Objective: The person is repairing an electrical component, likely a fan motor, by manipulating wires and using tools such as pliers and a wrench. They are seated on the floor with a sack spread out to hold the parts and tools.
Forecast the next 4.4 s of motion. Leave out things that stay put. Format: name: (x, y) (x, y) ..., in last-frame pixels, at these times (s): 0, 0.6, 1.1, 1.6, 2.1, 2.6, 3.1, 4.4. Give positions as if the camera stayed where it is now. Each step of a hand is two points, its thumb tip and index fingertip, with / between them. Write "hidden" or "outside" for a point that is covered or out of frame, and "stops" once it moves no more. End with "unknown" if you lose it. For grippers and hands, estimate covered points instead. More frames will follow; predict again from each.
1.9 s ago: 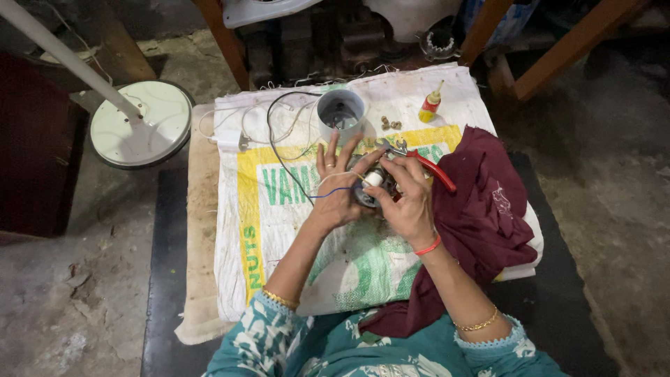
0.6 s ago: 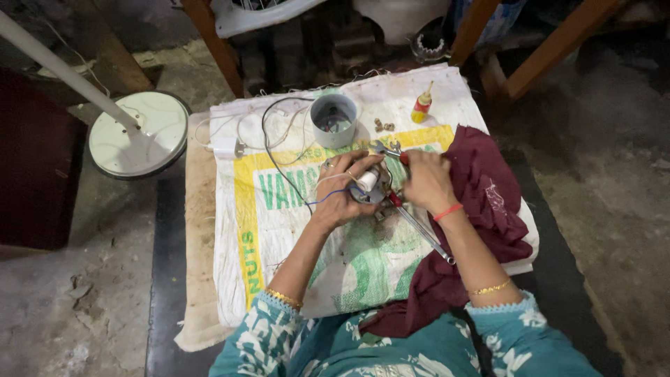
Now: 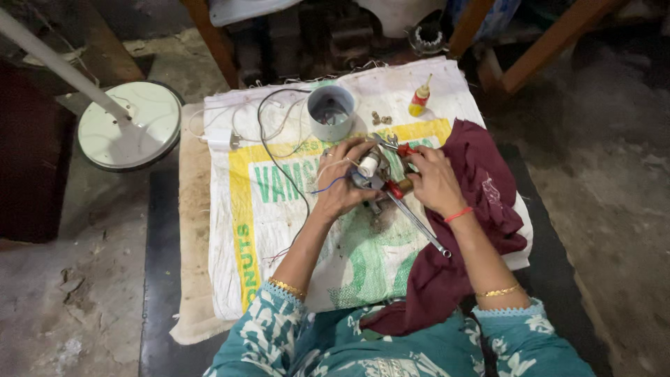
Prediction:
hammer with wooden handle: (399, 190) (404, 189) (409, 211) (435, 146) (439, 175) (431, 182) (429, 175) (426, 175)
right hand: (410, 177)/(410, 157) (409, 191)/(401, 179) (416, 207)/(404, 203) (421, 148)/(420, 143) (428, 160)/(421, 157) (412, 176)/(410, 162) (416, 163)/(418, 156) (411, 170)/(416, 155)

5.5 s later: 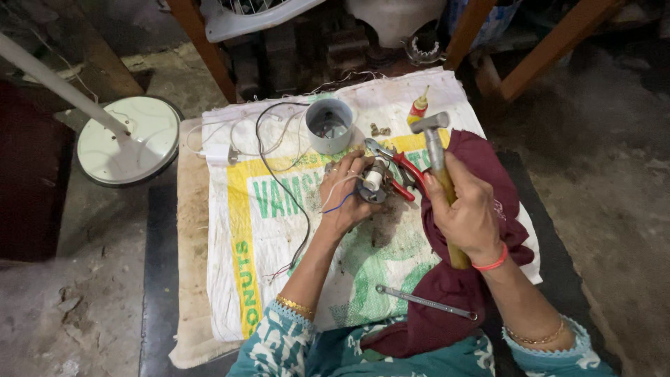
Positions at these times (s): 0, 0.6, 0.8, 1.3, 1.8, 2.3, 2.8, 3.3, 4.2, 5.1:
small motor with white capacitor and wires: (373, 184) (372, 183) (371, 183) (371, 182) (372, 182) (350, 166) (361, 173) (342, 169) (345, 176) (349, 180)
hammer with wooden handle: (444, 188) (431, 184) (430, 183) (425, 198) stops
long steel ring wrench: (426, 303) (426, 303) (426, 303) (426, 303) (426, 303) (427, 298) (434, 303) (456, 198) (424, 166) (401, 227)
left hand: (381, 205)/(371, 158) (378, 206)/(370, 158) (377, 205)/(369, 158) (376, 203)/(370, 156) (377, 206)/(370, 157) (363, 188)/(346, 148) (369, 197)/(362, 153) (357, 190)/(341, 147) (361, 198)/(343, 153) (363, 199)/(345, 157)
right hand: (428, 177)/(434, 167) (421, 182)/(429, 174) (424, 186)/(436, 165) (388, 190)/(393, 179) (413, 182)/(418, 178) (406, 313)/(403, 284) (416, 304)/(416, 291) (444, 199)/(438, 186) (405, 180)/(406, 175) (396, 216)/(397, 208)

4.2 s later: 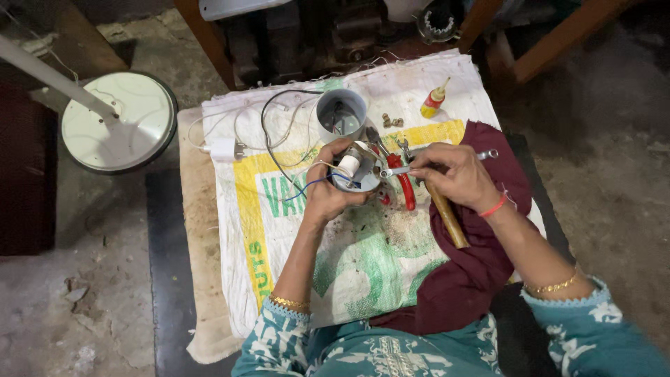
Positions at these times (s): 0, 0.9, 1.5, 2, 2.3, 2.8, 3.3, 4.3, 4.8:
long steel ring wrench: (439, 163) (412, 223) (443, 166) (424, 150) (413, 145) (382, 226) (436, 171) (429, 168) (380, 228)
right hand: (415, 174)/(416, 168) (404, 209)/(405, 200) (416, 172)/(421, 169) (402, 167)/(406, 163) (395, 169)/(399, 162) (381, 202)/(381, 200) (408, 173)/(411, 174) (393, 174)/(398, 177) (382, 199)/(374, 207)

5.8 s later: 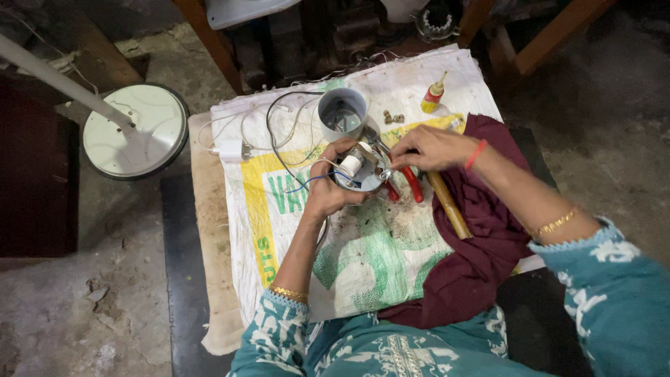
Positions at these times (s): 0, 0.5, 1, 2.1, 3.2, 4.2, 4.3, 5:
long steel ring wrench: (421, 149) (398, 215) (436, 193) (427, 177) (426, 155) (438, 188) (434, 201) (439, 163)
right hand: (393, 167)/(398, 166) (389, 181)/(384, 197) (422, 164)/(415, 177) (393, 174)/(399, 179) (395, 166)/(397, 161) (393, 173)/(408, 180) (393, 172)/(403, 179) (406, 161)/(407, 162)

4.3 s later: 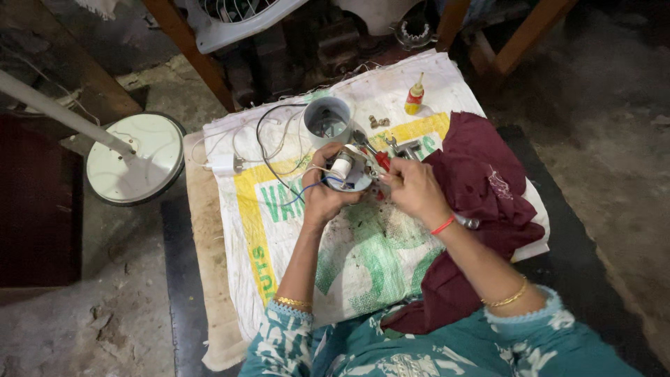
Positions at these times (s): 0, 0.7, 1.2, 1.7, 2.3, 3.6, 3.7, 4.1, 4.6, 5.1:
long steel ring wrench: (427, 200) (428, 162) (402, 146) (401, 150) (424, 196) (398, 147) (398, 148) (421, 173) (420, 198) (412, 159)
left hand: (365, 192)/(343, 150) (359, 194)/(343, 150) (351, 199)/(348, 150) (355, 201)/(351, 152) (366, 187)/(344, 147) (357, 202)/(354, 152) (355, 203)/(350, 152) (357, 197)/(343, 149) (363, 188)/(338, 150) (352, 195)/(339, 149)
right hand: (385, 175)/(395, 181) (396, 163)/(398, 164) (380, 175)/(379, 172) (378, 179)/(385, 174) (385, 173)/(398, 178) (379, 180)/(383, 174) (376, 175)/(382, 170) (379, 177)/(391, 175) (375, 171)/(389, 175) (382, 172)/(387, 169)

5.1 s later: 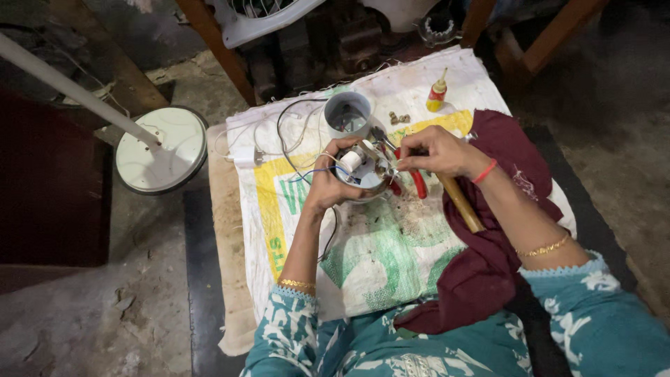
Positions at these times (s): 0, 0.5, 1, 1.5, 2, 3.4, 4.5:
small motor with white capacitor and wires: (359, 168) (356, 169) (365, 169) (361, 166) (362, 167) (371, 170) (388, 182)
long steel ring wrench: (431, 157) (417, 145) (433, 164) (437, 172) (439, 172) (446, 176) (465, 165)
left hand: (369, 191)/(357, 145) (361, 196)/(354, 148) (373, 195)/(362, 147) (374, 191)/(360, 144) (378, 189)/(357, 144) (382, 190)/(365, 148) (391, 209)/(368, 155)
right hand: (399, 169)/(405, 167) (387, 172)/(393, 166) (394, 177)/(407, 176) (391, 172)/(409, 173) (393, 169)/(411, 173) (403, 171)/(414, 175) (379, 191)/(402, 162)

